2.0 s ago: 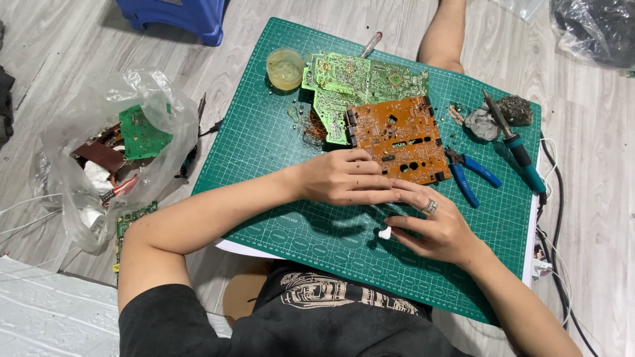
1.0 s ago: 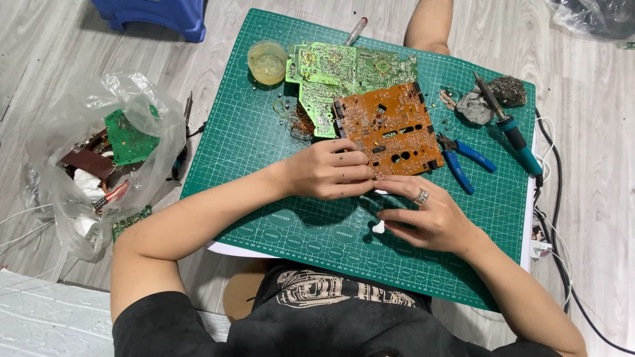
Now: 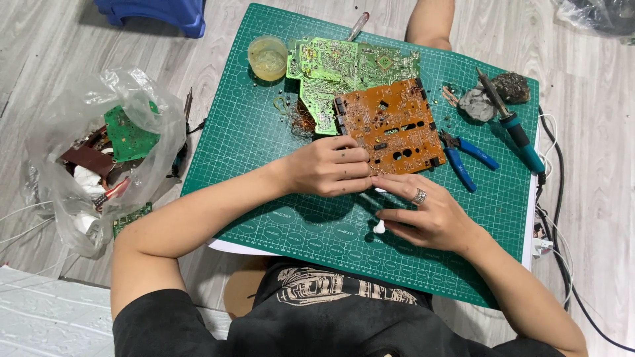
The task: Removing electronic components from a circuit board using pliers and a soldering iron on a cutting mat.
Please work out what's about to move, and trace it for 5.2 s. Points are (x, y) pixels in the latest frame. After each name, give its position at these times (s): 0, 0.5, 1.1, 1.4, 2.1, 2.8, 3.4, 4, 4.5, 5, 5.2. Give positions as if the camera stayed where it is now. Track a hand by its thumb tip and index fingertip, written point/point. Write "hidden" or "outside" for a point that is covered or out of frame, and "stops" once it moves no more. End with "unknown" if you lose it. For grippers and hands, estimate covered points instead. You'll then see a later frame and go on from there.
left hand: (375, 179)/(366, 178) (373, 180)/(361, 178) (374, 181)/(363, 179) (375, 179)/(364, 179) (372, 170)/(366, 176) (371, 171)/(365, 175) (371, 169)/(363, 175) (373, 165)/(365, 169) (369, 141)/(377, 141) (361, 133)/(382, 132) (361, 131)/(380, 131)

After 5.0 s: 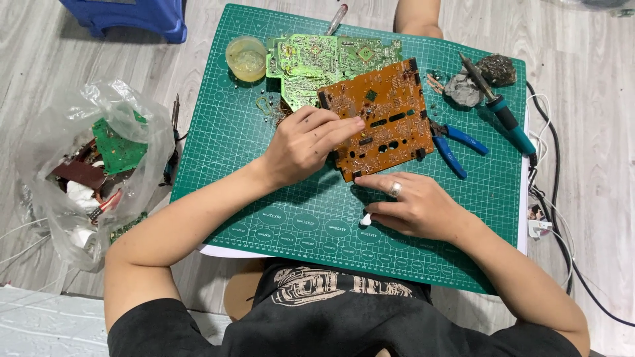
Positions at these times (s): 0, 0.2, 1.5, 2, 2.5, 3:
left hand: (344, 128)/(363, 125) (343, 126)/(362, 124) (350, 146)/(360, 133) (350, 144)/(362, 133) stops

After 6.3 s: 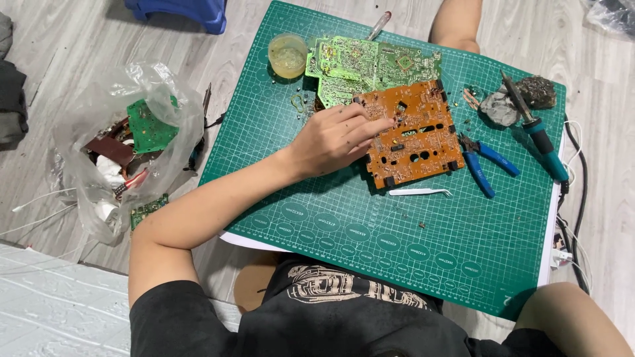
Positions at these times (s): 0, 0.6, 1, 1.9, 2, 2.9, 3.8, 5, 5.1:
left hand: (375, 132)/(395, 121) (376, 134)/(393, 120) (376, 134)/(394, 120) (395, 182)/(404, 159) (395, 188)/(407, 165) (400, 192)/(416, 160) (385, 181)/(412, 186) (391, 191)/(413, 185) (391, 191)/(414, 186)

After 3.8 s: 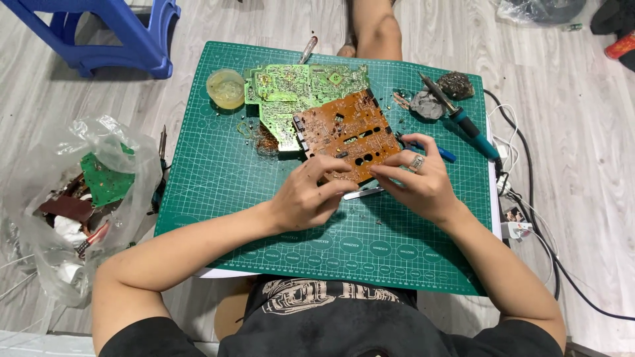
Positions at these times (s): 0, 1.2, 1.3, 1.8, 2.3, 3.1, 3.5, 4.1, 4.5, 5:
left hand: (335, 186)/(357, 186) (342, 194)/(357, 185) (341, 194)/(359, 185) (341, 189)/(348, 167) (342, 191)/(352, 161) (337, 190)/(350, 168) (338, 188)/(349, 168) (339, 189)/(351, 167) stops
right hand: (377, 168)/(377, 170) (380, 160)/(375, 153) (378, 160)/(374, 156) (381, 158)/(371, 160) (377, 164)/(371, 170) (376, 171)/(372, 174) (377, 173)/(373, 169) (374, 168)/(370, 166) (373, 169)/(369, 172) (378, 161)/(368, 161)

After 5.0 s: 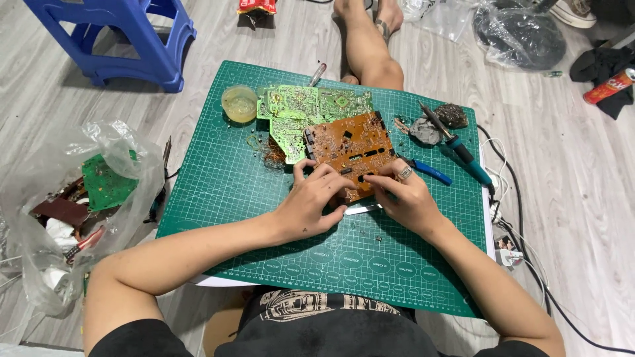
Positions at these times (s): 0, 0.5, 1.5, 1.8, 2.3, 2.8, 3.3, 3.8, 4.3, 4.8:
left hand: (343, 205)/(354, 186) (344, 205)/(355, 186) (346, 206)/(348, 201) (346, 206)/(346, 203) stops
right hand: (376, 181)/(368, 180) (378, 189)/(372, 186) (371, 190)/(364, 183) (373, 187)/(369, 182) (376, 187)/(372, 182) (377, 182)/(370, 180) (386, 173)/(383, 167) (388, 170)/(389, 164) (386, 169)/(390, 162) (400, 168)/(404, 161)

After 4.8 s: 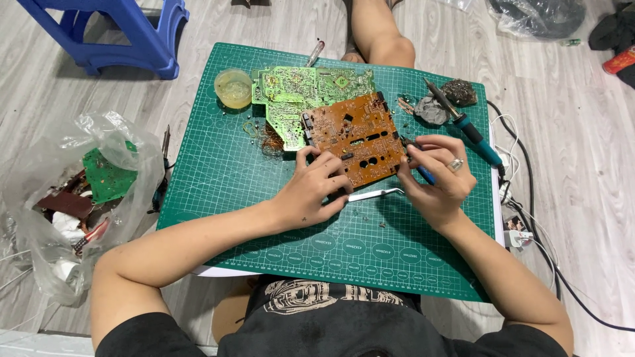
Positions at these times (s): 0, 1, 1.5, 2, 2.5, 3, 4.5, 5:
right hand: (403, 152)/(407, 145) (432, 156)/(451, 145) (432, 161)/(458, 153) (434, 163)/(463, 163) (436, 165)/(463, 162) (436, 165)/(464, 163) (391, 159)/(425, 119) (412, 146)/(454, 99)

